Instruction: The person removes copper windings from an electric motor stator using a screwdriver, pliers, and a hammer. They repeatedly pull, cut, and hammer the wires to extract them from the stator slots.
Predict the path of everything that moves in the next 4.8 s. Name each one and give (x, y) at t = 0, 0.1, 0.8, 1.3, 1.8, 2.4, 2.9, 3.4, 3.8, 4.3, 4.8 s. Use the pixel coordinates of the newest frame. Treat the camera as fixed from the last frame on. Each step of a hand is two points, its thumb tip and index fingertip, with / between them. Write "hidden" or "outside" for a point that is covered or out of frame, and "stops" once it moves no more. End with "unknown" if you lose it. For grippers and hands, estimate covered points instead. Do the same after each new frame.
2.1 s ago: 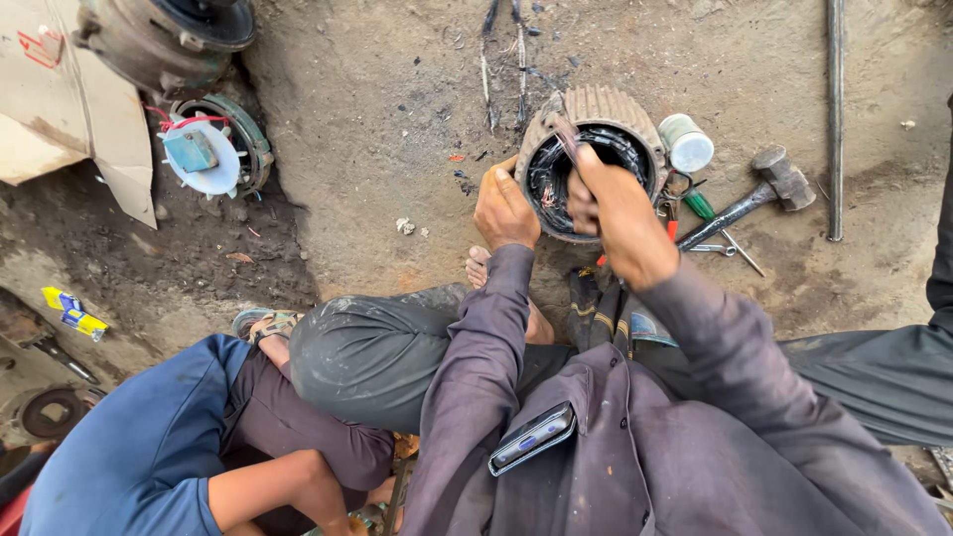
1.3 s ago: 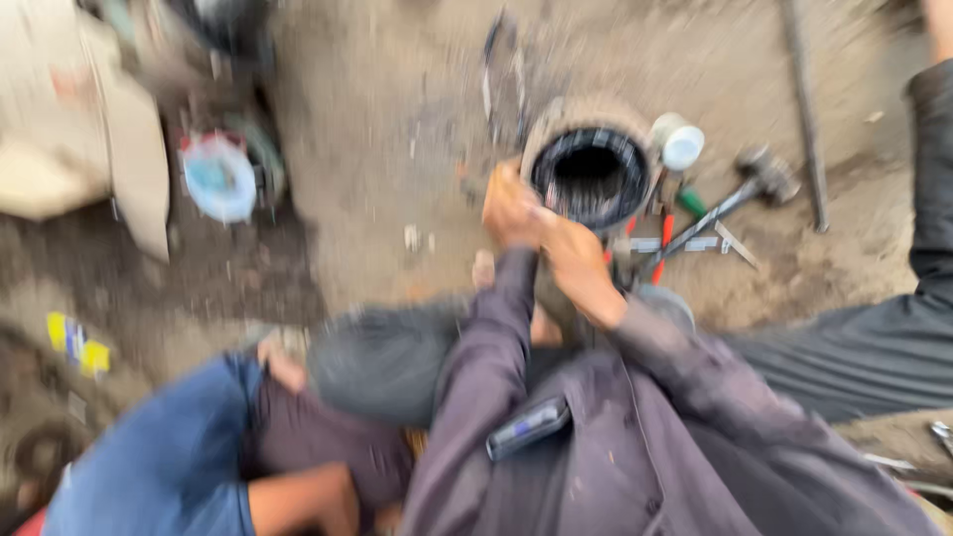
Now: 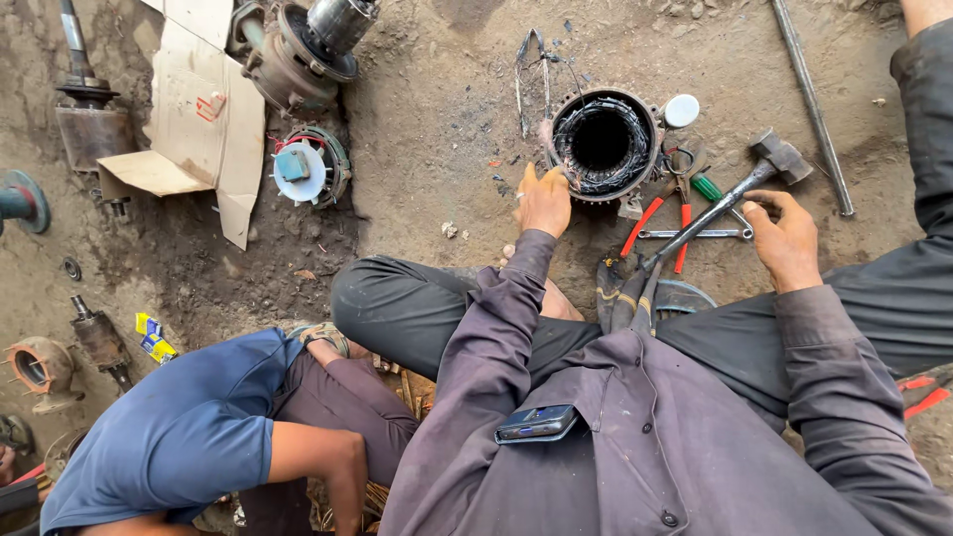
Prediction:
green-handled screwdriver: (719, 201) (719, 201) (719, 201) (719, 201) (712, 238) (664, 151) (482, 239) (466, 213) (511, 202) (530, 181) (517, 186)
bare copper wire bundle: (548, 149) (540, 144) (580, 189) (567, 196) (537, 197) (512, 196) (518, 154) (518, 154) (600, 164) (615, 161) (618, 165)
left hand: (562, 171)/(560, 157) (561, 170)/(559, 155) (578, 217)/(589, 203) (569, 219)/(589, 230) (520, 209)/(536, 213) (462, 234)/(460, 230) (463, 247)/(462, 212) (456, 239)/(456, 229) (503, 219)/(498, 206) (524, 194)/(510, 193) (500, 184)/(488, 204)
right hand: (748, 206)/(748, 194) (748, 206)/(749, 194) (749, 208)/(763, 189) (713, 220)/(753, 196) (733, 259)/(739, 268) (666, 164)/(655, 164) (481, 258)/(476, 232) (605, 158)/(609, 142) (641, 191)/(639, 187) stops

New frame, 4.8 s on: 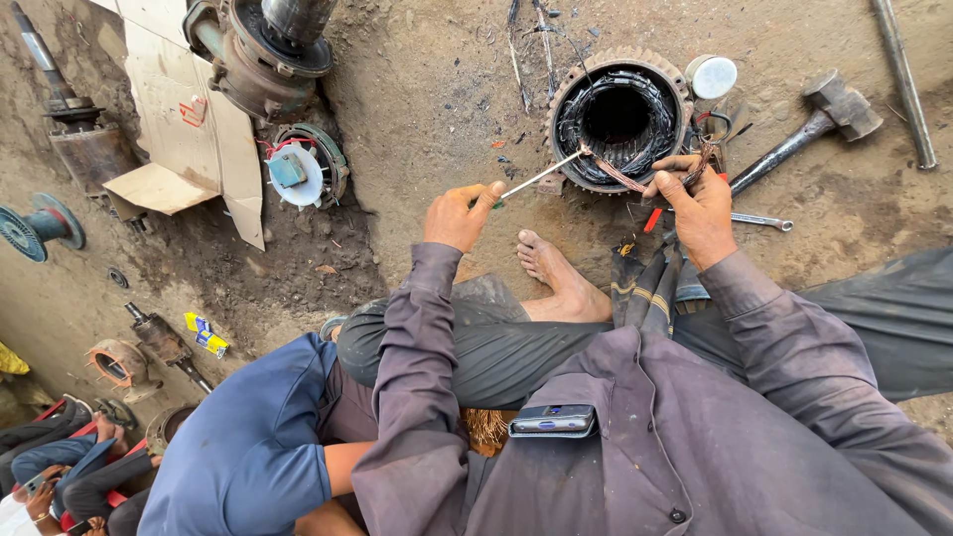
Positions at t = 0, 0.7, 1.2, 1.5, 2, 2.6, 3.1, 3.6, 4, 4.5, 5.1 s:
green-handled screwdriver: (521, 186) (561, 167) (558, 171) (556, 164) (560, 164) (558, 165) (563, 165) (558, 168) (550, 161) (515, 249) (709, 144)
bare copper wire bundle: (633, 182) (631, 179) (628, 174) (632, 186) (616, 168) stops
left hand: (502, 186)/(492, 202) (522, 172)/(522, 196) (520, 178)/(521, 199) (519, 169)/(516, 190) (522, 169)/(522, 189) (521, 167)/(522, 188) (523, 168)/(522, 191) (520, 172)/(522, 195) (515, 165)/(515, 184) (519, 250)/(520, 234) (536, 166)/(533, 147)
right hand: (661, 176)/(658, 167) (661, 176)/(659, 166) (662, 174)/(658, 166) (661, 172)/(662, 154) (689, 57)/(730, 12) (689, 41)/(688, 54) (690, 43)/(692, 58) (687, 42)/(692, 59) (685, 50)/(688, 59) (684, 162)/(664, 154) (723, 168)/(743, 149)

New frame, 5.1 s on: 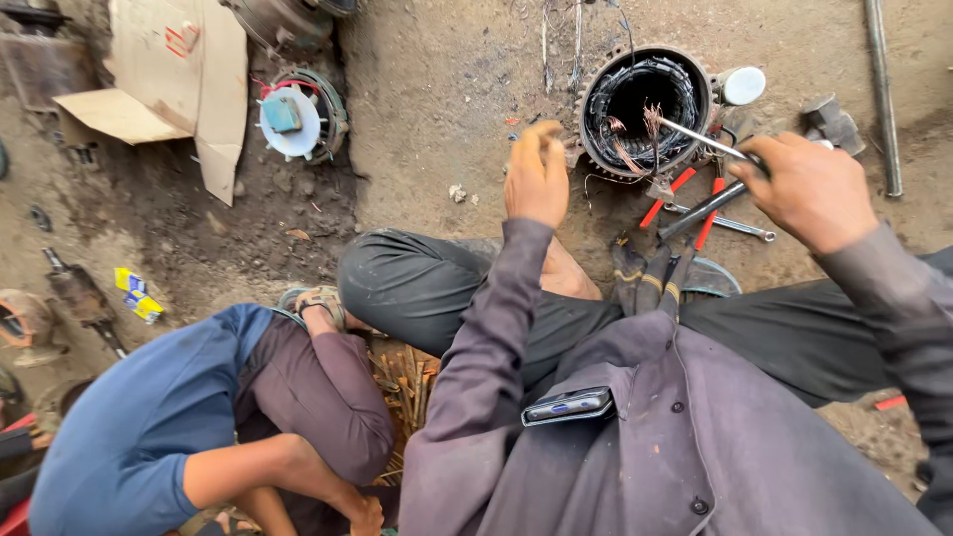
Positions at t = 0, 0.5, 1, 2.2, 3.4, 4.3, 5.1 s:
ribbed motor stator: (643, 113) (643, 113) (644, 111) (643, 110) (657, 94) (646, 104) (644, 104)
green-handled screwdriver: (722, 147) (692, 138) (678, 119) (540, 173) (727, 104) (705, 115) (703, 111)
left hand: (558, 145)/(556, 128) (550, 111)/(547, 110) (554, 116)/(561, 113) (543, 126)/(557, 126) (601, 157)/(604, 137) stops
right hand: (733, 171)/(753, 156) (703, 151)/(729, 134) (688, 122)/(712, 105) (437, 220)/(465, 225) (820, 127)/(750, 163) (790, 122)/(724, 169) (808, 112)/(738, 166)

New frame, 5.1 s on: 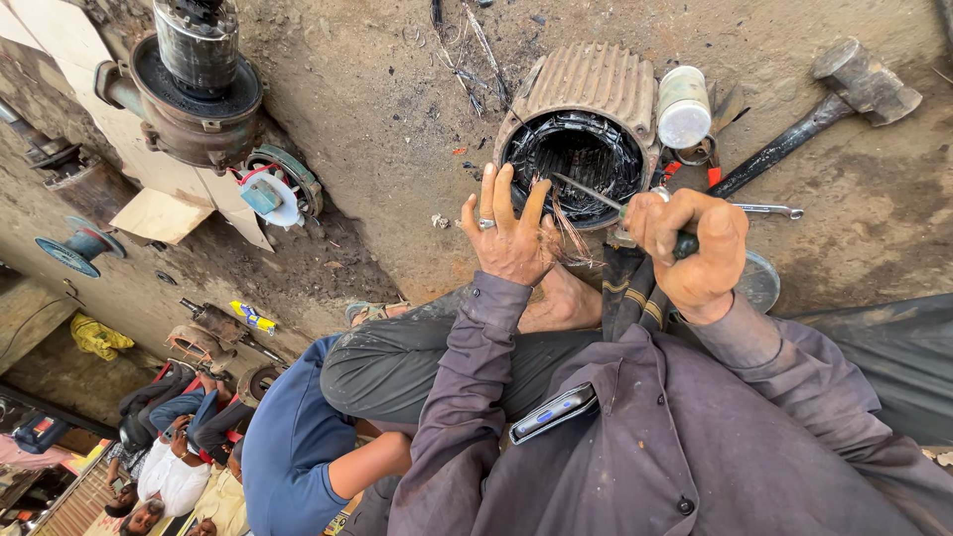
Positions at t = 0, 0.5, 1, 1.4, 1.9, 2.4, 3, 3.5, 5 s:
green-handled screwdriver: (614, 205) (603, 205) (625, 193) (723, 188) (817, 230) (818, 254) (775, 270) (749, 241) (883, 180)
bare copper wire bundle: (569, 231) (569, 231) (569, 231) (569, 231) (569, 231) (569, 231) (556, 232) (577, 205) (564, 224)
left hand: (548, 213)/(545, 179) (527, 199)/(478, 169) (535, 175)/(486, 136) (543, 207)/(537, 174) (577, 181)/(562, 139) (515, 184)/(529, 167) (524, 210)/(524, 188) (645, 256)/(643, 223) (487, 182)/(476, 165)
right hand: (733, 216)/(674, 252) (709, 244)/(655, 268) (722, 246)/(683, 256) (945, 288)/(843, 263) outside/(918, 314) outside/(921, 344) outside/(880, 366) (944, 392)/(858, 352) (934, 59)/(913, 90)

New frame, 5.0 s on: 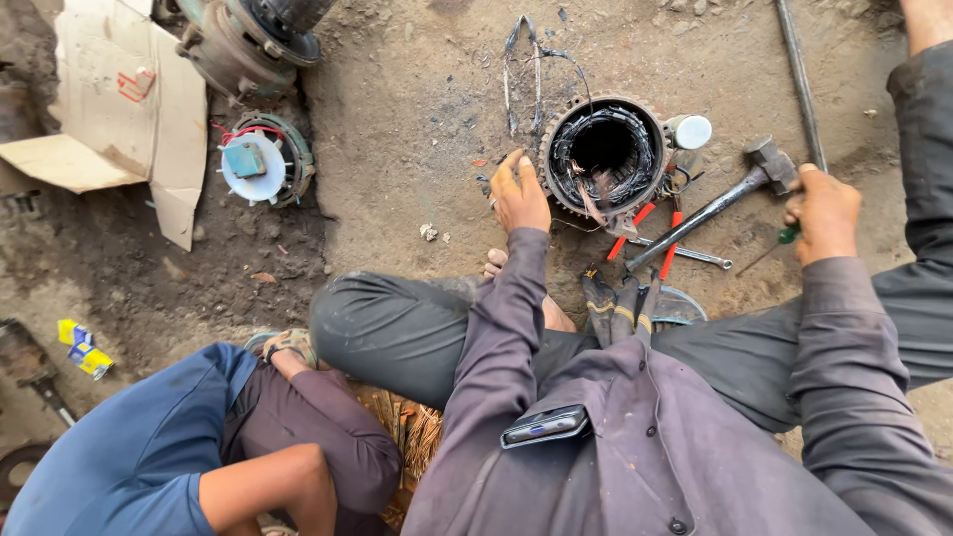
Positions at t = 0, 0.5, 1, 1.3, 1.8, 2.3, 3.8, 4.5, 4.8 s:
green-handled screwdriver: (774, 246) (761, 202) stops
red-handled pliers: (660, 219) (660, 219) (660, 219) (660, 219) (660, 219) (660, 219) (700, 255) (655, 177) (621, 190)
blackened wire coil loop: (523, 74) (523, 74) (517, 56) (478, 40) (442, 14) outside (432, 14) (440, 21) (439, 25)
left hand: (509, 182)/(499, 170) (490, 170)/(473, 174) (516, 78)/(489, 85) (481, 63)/(464, 71) (412, 81)/(427, 84) (462, 61)/(471, 58) (440, 68)/(444, 56) (442, 64)/(450, 50) (445, 69)/(452, 57)
right hand: (803, 159)/(793, 177) (686, 117)/(682, 105) (676, 110)/(679, 111) (670, 110)/(676, 114) (781, 128)/(783, 118) (685, 224)/(705, 233) (680, 279)/(687, 243) (662, 209)/(644, 172) (633, 209)/(615, 200)

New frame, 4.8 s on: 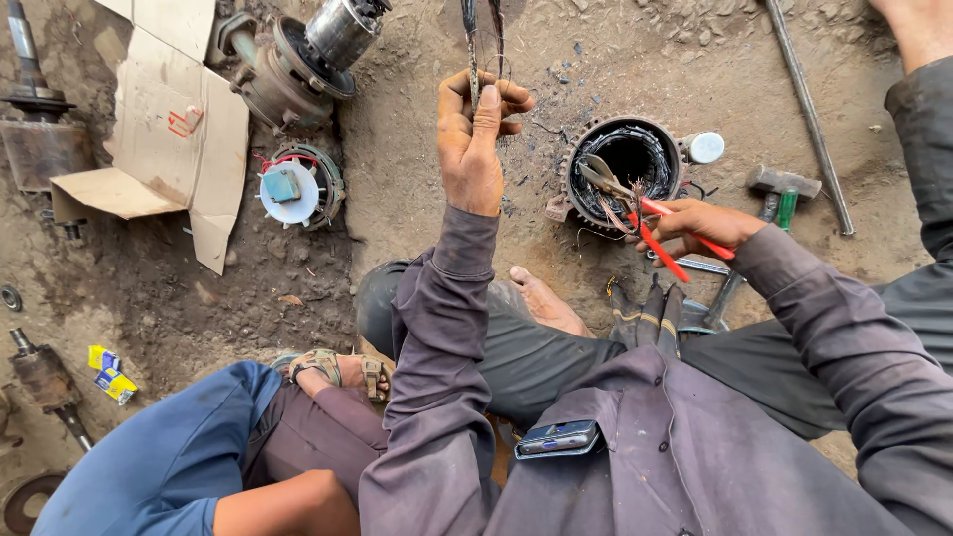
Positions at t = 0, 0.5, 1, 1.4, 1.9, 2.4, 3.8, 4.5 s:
red-handled pliers: (643, 208) (645, 208) (636, 194) (754, 240) (722, 241) stops
blackened wire coil loop: (484, 52) (486, 59) (487, 55) (350, 75) (450, 60) (519, 71) (649, 121) (619, 124)
left hand: (486, 91)/(492, 82) (486, 94)/(491, 84) (487, 96)/(494, 84) (356, 90)/(366, 75) (424, 106)/(451, 98) (493, 117)/(511, 112) (604, 149)/(596, 136) (604, 162)/(618, 171)
right hand: (656, 226)/(637, 219) (651, 242)/(629, 228) (637, 223)/(624, 215) (729, 233)/(719, 206) (736, 195)/(753, 173) (624, 150)/(606, 144) (723, 84)/(708, 59) (646, 199)/(681, 77)

